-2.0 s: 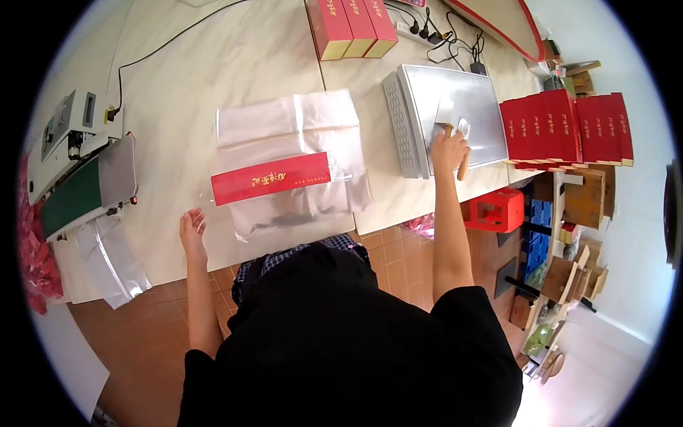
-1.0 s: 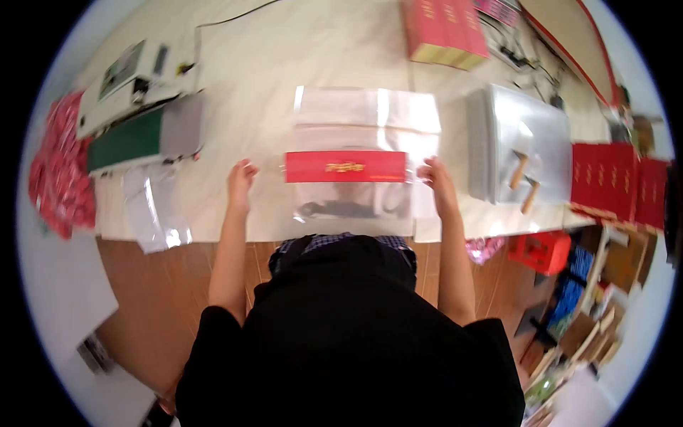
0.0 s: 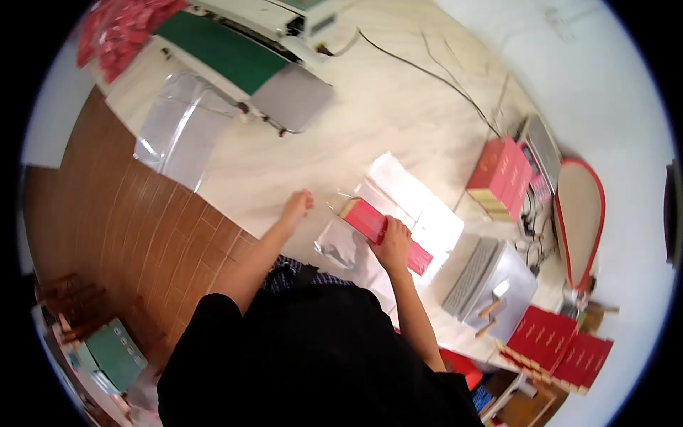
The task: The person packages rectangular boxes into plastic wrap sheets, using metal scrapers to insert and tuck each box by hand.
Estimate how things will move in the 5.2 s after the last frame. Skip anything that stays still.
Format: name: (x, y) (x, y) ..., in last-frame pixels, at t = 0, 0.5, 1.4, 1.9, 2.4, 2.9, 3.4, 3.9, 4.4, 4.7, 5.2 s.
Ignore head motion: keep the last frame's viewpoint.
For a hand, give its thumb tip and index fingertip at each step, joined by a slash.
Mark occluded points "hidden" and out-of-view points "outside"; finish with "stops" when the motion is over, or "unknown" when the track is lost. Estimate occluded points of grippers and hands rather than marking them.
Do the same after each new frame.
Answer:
red box with gold ends in clear wrap: (384, 235) (411, 252) (445, 281) (432, 272) (421, 264) (430, 268) (428, 264) (429, 263) (422, 265) (425, 261) (424, 269)
metal scraper with wooden handle: (494, 318) (494, 318) (494, 314) (484, 300) (458, 308) (456, 304) (447, 295) (447, 295) (453, 306) (437, 303) (448, 286)
left hand: (305, 188)/(310, 196) (388, 233)/(405, 212) (459, 283)/(452, 277) (442, 277)/(436, 275) (429, 269)/(427, 267) (430, 298)/(436, 288) (428, 279)/(428, 275) (432, 271)/(432, 268) (431, 267)/(429, 263) (429, 263)/(429, 261) (437, 263)/(446, 258)
right hand: (367, 242)/(387, 212) (402, 266)/(428, 248) (485, 318)/(485, 325) (485, 322)/(487, 317) (465, 325)/(469, 319) (462, 319)/(465, 316) (456, 312)/(460, 306) (455, 314)/(460, 307) (465, 325)/(468, 317) (449, 321)/(452, 313) (461, 306)/(463, 298)

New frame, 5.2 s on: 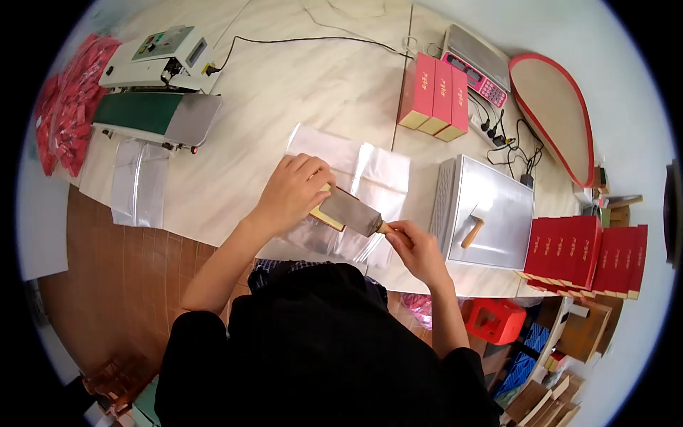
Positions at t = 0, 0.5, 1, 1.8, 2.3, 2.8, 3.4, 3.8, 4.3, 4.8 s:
red box with gold ends in clear wrap: (322, 208) (328, 208) (330, 204) (324, 199) (380, 215) (358, 211) (318, 204) (332, 210) (330, 207) (325, 204)
metal scraper with wooden handle: (364, 218) (363, 217) (369, 225) (487, 243) stops
metal scraper with wooden handle: (476, 223) (476, 223) (476, 223) (476, 223) (476, 223) (476, 223) (476, 223) (478, 219) (446, 207) (376, 246)
left hand: (326, 196)/(329, 186) (337, 198)/(331, 194) (321, 196)/(326, 184) (309, 212)/(308, 172) (372, 246)/(364, 199) (329, 180)/(341, 167) (278, 201)/(277, 175) (342, 220)/(333, 220) (348, 226)/(335, 224) (328, 211)/(320, 213)
right hand: (389, 236)/(392, 227) (387, 231)/(391, 226) (400, 241)/(398, 232) (475, 250)/(489, 249) (344, 240)/(396, 225) (344, 241)/(384, 223) (339, 239)/(357, 197) (473, 228)/(482, 228) (455, 229)/(459, 226) (399, 267)/(406, 259)

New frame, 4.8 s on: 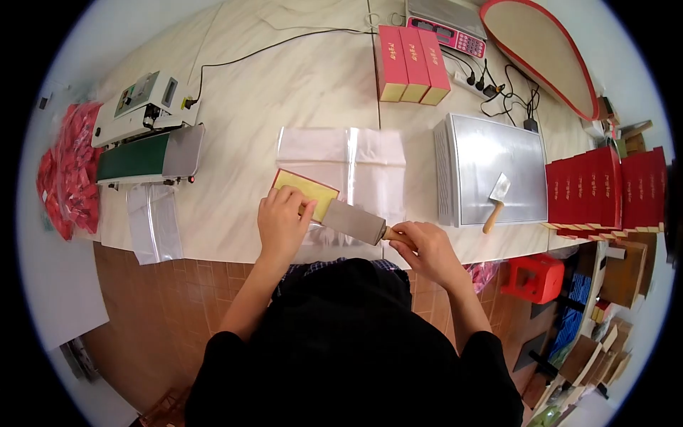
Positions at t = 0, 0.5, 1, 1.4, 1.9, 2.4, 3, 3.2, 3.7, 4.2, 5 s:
red box with gold ends in clear wrap: (306, 197) (305, 197) (302, 196) (300, 197) (296, 198) (295, 200) (295, 201) (295, 200) (295, 203) (301, 200) (290, 199)
metal scraper with wooden handle: (367, 227) (342, 212) (340, 205) (359, 217) (352, 194) (324, 208) (320, 210) (317, 210) (343, 218) (331, 235) (325, 212)
left hand: (311, 204)/(304, 207) (299, 198)/(298, 192) (298, 198)/(299, 194) (294, 200)/(292, 195) (286, 206)/(288, 198) (288, 217)/(288, 189) (302, 212)/(301, 209) (301, 207)/(300, 204) (299, 202)/(297, 201) (303, 199)/(299, 196) (251, 181)/(278, 164)
right hand: (393, 244)/(398, 234) (368, 230)/(372, 222) (365, 219)/(370, 214) (386, 231)/(390, 219) (371, 214)/(377, 203) (345, 226)/(348, 215) (341, 221)/(342, 214) (338, 222)/(339, 215) (366, 228)/(367, 221) (358, 239)/(356, 234) (346, 225)/(349, 220)

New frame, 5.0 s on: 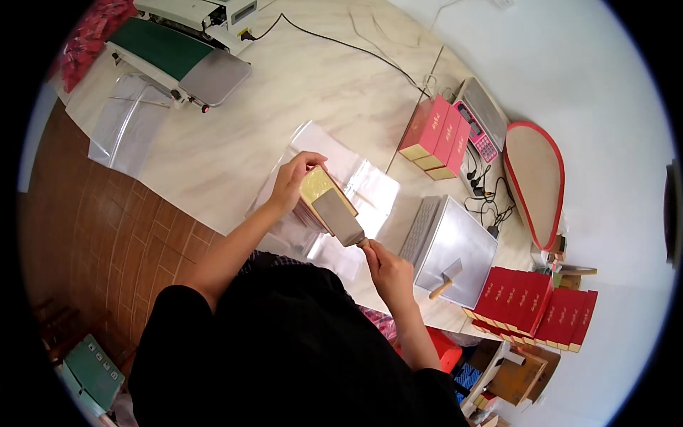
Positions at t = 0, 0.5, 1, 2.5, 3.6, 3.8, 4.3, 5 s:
red box with gold ends in clear wrap: (322, 199) (322, 199) (321, 201) (322, 201) (322, 201) (323, 204) (322, 201) (283, 198)
metal scraper with wooden handle: (346, 227) (362, 249) (339, 219) (335, 208) (441, 245) (441, 252) stops
left hand: (303, 162)/(324, 161) (298, 156)/(313, 157) (283, 155)/(318, 160) (284, 155)/(307, 162) (330, 195)/(317, 162) (333, 209)/(310, 160) (307, 235)/(277, 191) (251, 172)/(284, 175)
right hand: (364, 249)/(366, 245) (380, 269)/(381, 265) (359, 240)/(363, 240) (349, 229)/(361, 237) (445, 257)/(433, 262) (441, 261)/(432, 266) (381, 220)/(401, 208) (305, 260)/(334, 216)

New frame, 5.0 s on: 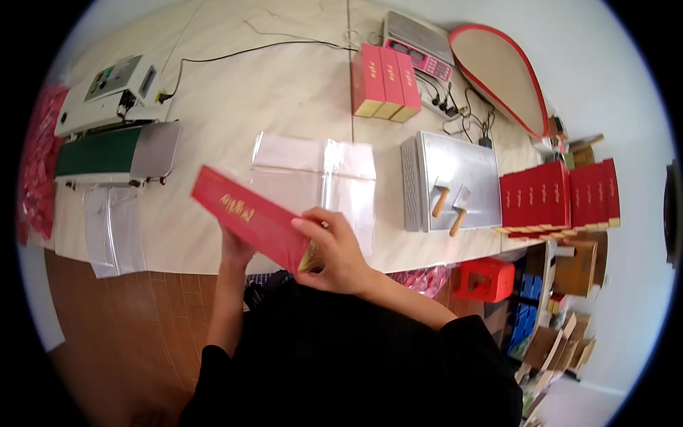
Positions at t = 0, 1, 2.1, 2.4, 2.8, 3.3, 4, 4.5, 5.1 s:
red box with gold ends in clear wrap: (257, 221) (292, 192) (330, 198) (325, 201) (317, 198) (324, 199) (317, 198) (314, 197) (308, 197)
metal scraper with wooden handle: (461, 207) (461, 207) (461, 207) (461, 204) (460, 205) (432, 188) (383, 194) (374, 205) (360, 222)
left hand: (222, 213)/(253, 199) (276, 172)/(266, 150) (320, 184)/(332, 168) (323, 183)/(333, 180) (304, 174)/(291, 178) (336, 191)/(316, 189) (312, 206)/(311, 186) (316, 193)/(293, 179) (306, 191)/(298, 192)
right hand: (298, 267)/(293, 220) (310, 193)/(323, 172) (466, 219)/(468, 222) (456, 217)/(460, 223) (456, 216)/(459, 222) (437, 212)/(440, 212) (397, 218)/(403, 215) (390, 224)/(396, 220) (381, 240)/(389, 231)

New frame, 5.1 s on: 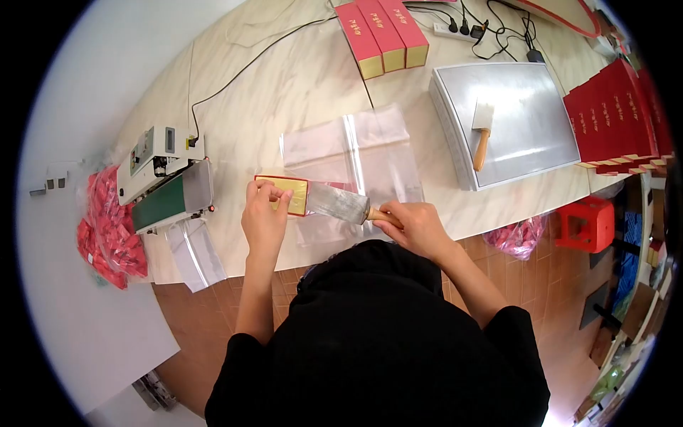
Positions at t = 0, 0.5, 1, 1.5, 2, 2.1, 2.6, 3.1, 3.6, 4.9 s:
red box with gold ends in clear wrap: (297, 196) (290, 196) (277, 195) (275, 194) (285, 190) (284, 189) (287, 199) (287, 192) (278, 201) (281, 195)
metal scraper with wooden handle: (352, 208) (337, 205) (307, 207) (306, 206) (305, 208) (303, 208) (335, 213) (314, 216) (311, 200) (437, 135)
left hand: (288, 194)/(279, 198) (283, 193)/(274, 196) (289, 223)/(283, 211) (266, 210)/(264, 210) (280, 197)/(273, 194) (280, 198)/(273, 194) (280, 198)/(273, 196) (276, 191)/(272, 190) (274, 187)/(265, 173) (234, 204)/(215, 178)
right hand: (377, 225)/(386, 212) (361, 219)/(371, 211) (326, 222)/(336, 216) (324, 218)/(329, 208) (324, 222)/(326, 212) (322, 223)/(325, 212) (359, 226)/(361, 216) (334, 226)/(338, 216) (329, 211)/(333, 200) (462, 153)/(464, 159)

